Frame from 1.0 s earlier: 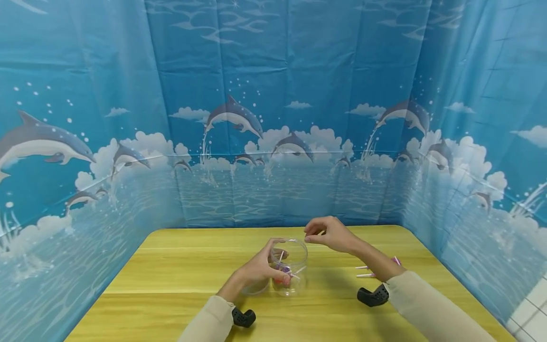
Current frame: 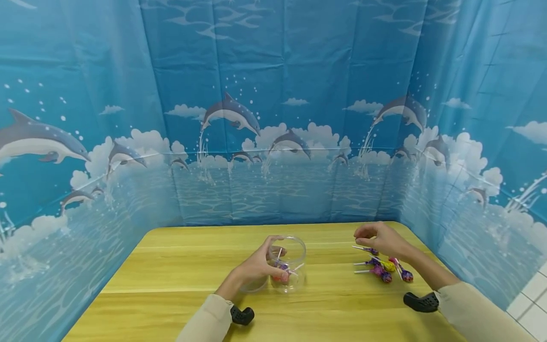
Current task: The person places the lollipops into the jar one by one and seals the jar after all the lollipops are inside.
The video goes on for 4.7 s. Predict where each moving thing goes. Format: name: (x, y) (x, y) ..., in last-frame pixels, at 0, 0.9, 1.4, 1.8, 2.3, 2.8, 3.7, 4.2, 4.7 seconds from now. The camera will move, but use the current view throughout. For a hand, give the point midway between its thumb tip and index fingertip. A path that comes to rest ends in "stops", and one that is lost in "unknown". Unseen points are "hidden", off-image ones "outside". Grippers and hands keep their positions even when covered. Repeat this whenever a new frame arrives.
purple lollipop: (406, 276) (406, 276) (406, 273) (402, 265) (388, 252) (363, 243) (314, 232) (286, 248) (287, 263)
right hand: (363, 240) (401, 250) (400, 257) (401, 248) (394, 239) (374, 232) (329, 221) (295, 235) (292, 233)

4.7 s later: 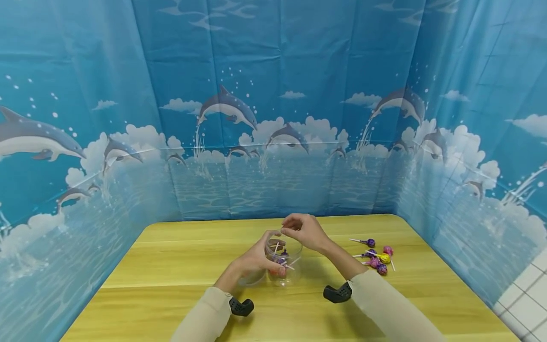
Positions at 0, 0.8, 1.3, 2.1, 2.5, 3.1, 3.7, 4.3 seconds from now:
pink lollipop: (389, 252) (389, 252) (389, 252) (389, 252) (389, 252) (387, 252) (391, 247) (356, 228)
right hand: (290, 229) (311, 228) (336, 228) (389, 238) (402, 257) (403, 264) (412, 251) (375, 231)

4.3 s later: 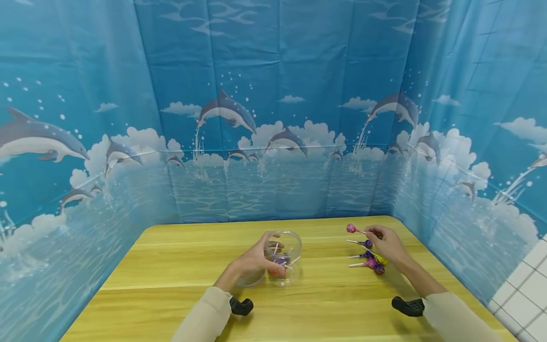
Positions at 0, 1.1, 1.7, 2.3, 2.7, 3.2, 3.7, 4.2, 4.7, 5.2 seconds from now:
pink lollipop: (354, 229) (311, 225) (281, 240) (275, 260) stops
right hand: (372, 232) (331, 224) (298, 234) (280, 245) (288, 238) (308, 233) (333, 232) (359, 236) (371, 245) (377, 250)

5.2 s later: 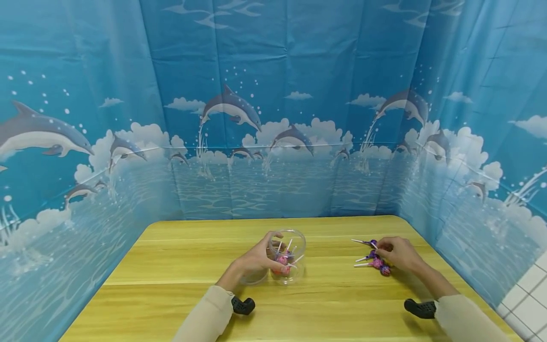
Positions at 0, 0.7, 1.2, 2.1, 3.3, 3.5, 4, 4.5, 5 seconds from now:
yellow lollipop: hidden (380, 244) (367, 238) (316, 223) (298, 270) stops
right hand: (384, 251) (392, 239) (382, 234) (333, 219) (302, 236) (306, 236) (321, 235) (346, 236) (371, 247)

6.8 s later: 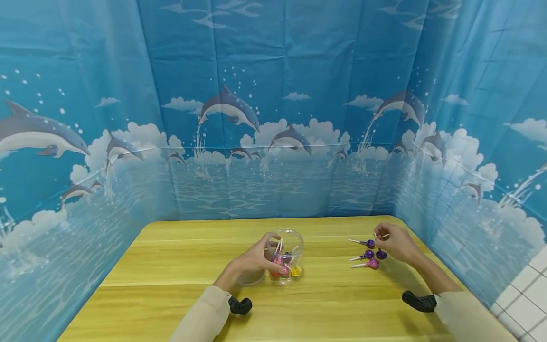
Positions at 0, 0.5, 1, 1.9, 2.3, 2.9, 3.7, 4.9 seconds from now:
purple lollipop: (380, 252) (347, 238) (315, 233) (290, 239) (289, 259) stops
right hand: (383, 240) (360, 229) (330, 222) (299, 228) (297, 229) (312, 228) (354, 249) (368, 255)

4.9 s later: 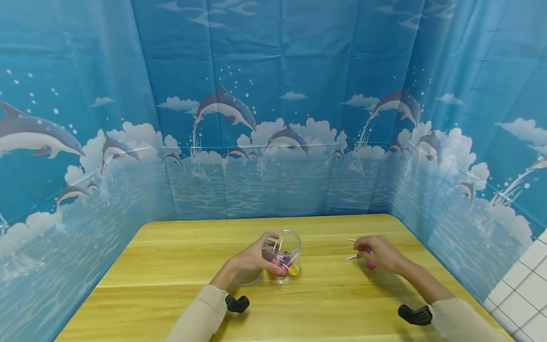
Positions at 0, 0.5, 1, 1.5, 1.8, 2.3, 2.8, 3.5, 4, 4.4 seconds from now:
pink lollipop: (370, 263) (353, 252) (343, 244) (331, 238) (316, 229) (285, 237) (273, 256) stops
right hand: (364, 253) (368, 242) (362, 235) (350, 228) (336, 220) (301, 224) (279, 241) (298, 230) (321, 227) (340, 229)

